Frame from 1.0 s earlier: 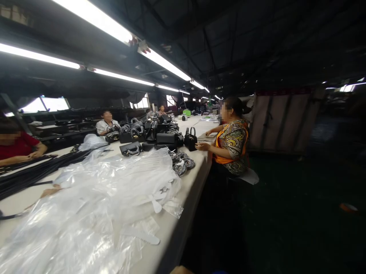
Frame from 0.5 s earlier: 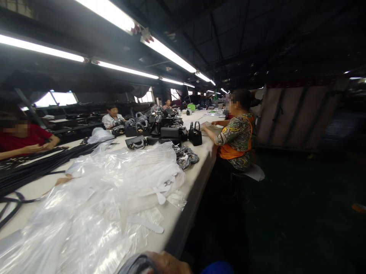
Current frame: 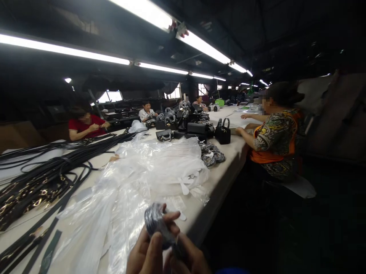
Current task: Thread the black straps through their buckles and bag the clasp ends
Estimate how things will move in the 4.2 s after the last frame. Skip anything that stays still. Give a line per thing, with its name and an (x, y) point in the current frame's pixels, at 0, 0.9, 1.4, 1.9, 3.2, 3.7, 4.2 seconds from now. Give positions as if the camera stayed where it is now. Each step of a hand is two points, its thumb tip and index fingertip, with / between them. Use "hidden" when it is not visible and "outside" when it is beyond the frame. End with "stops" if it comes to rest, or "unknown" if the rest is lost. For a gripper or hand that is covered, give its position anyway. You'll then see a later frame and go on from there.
coiled black strap in clear plastic sleeve: (157, 222) (160, 228) (176, 258) (180, 255) (165, 264) (154, 272) (161, 249)
left hand: (158, 228)/(168, 213) (168, 240)/(169, 232) (173, 265)/outside (175, 263)/(182, 268) (159, 259)/(169, 249) (142, 253)/outside (151, 236)/(170, 233)
right hand: (171, 259)/(165, 233) (188, 243)/(181, 231) (191, 220)/(187, 220) (191, 220)/(185, 219) (181, 247)/(170, 229) (170, 254)/(163, 249) (173, 244)/(167, 240)

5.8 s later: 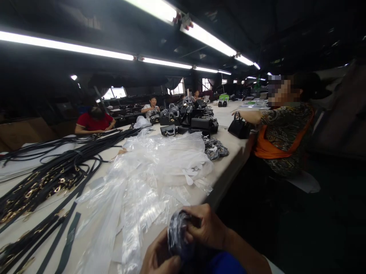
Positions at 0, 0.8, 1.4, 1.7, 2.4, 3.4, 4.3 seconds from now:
coiled black strap in clear plastic sleeve: (181, 234) (177, 224) (177, 227) (170, 224) (156, 218) (122, 205) (125, 205)
white serrated plastic tie: hidden hidden hidden hidden hidden (153, 201) (147, 222)
right hand: (182, 224)/(179, 221) (179, 229)/(174, 213) (182, 218)/(172, 206) (180, 217)/(169, 207) (161, 213)/(152, 207) (157, 205)/(159, 206) (133, 211)/(136, 212)

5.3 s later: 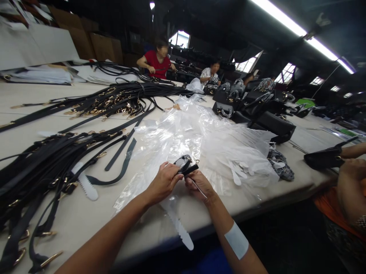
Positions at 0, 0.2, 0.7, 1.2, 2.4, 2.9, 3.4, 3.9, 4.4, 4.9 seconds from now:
white serrated plastic tie: (196, 185) (196, 188) (197, 187) (199, 188) (183, 166) (181, 165) (181, 166) (181, 166) (181, 167) (183, 169)
left hand: (182, 175)/(181, 179) (182, 177)/(182, 180) (182, 175)/(182, 178) (186, 174)/(185, 171) (179, 172)/(182, 171) (180, 172)/(179, 174) (180, 165)/(180, 168) (180, 165)/(180, 167) (181, 167)/(182, 168) (181, 169)/(180, 171)
right hand: (186, 175)/(186, 176) (185, 178)/(186, 178) (191, 181)/(187, 176) (192, 170)/(188, 174) (190, 172)/(186, 167) (183, 168)/(183, 171) (183, 167)/(184, 170) (182, 167)/(186, 172) stops

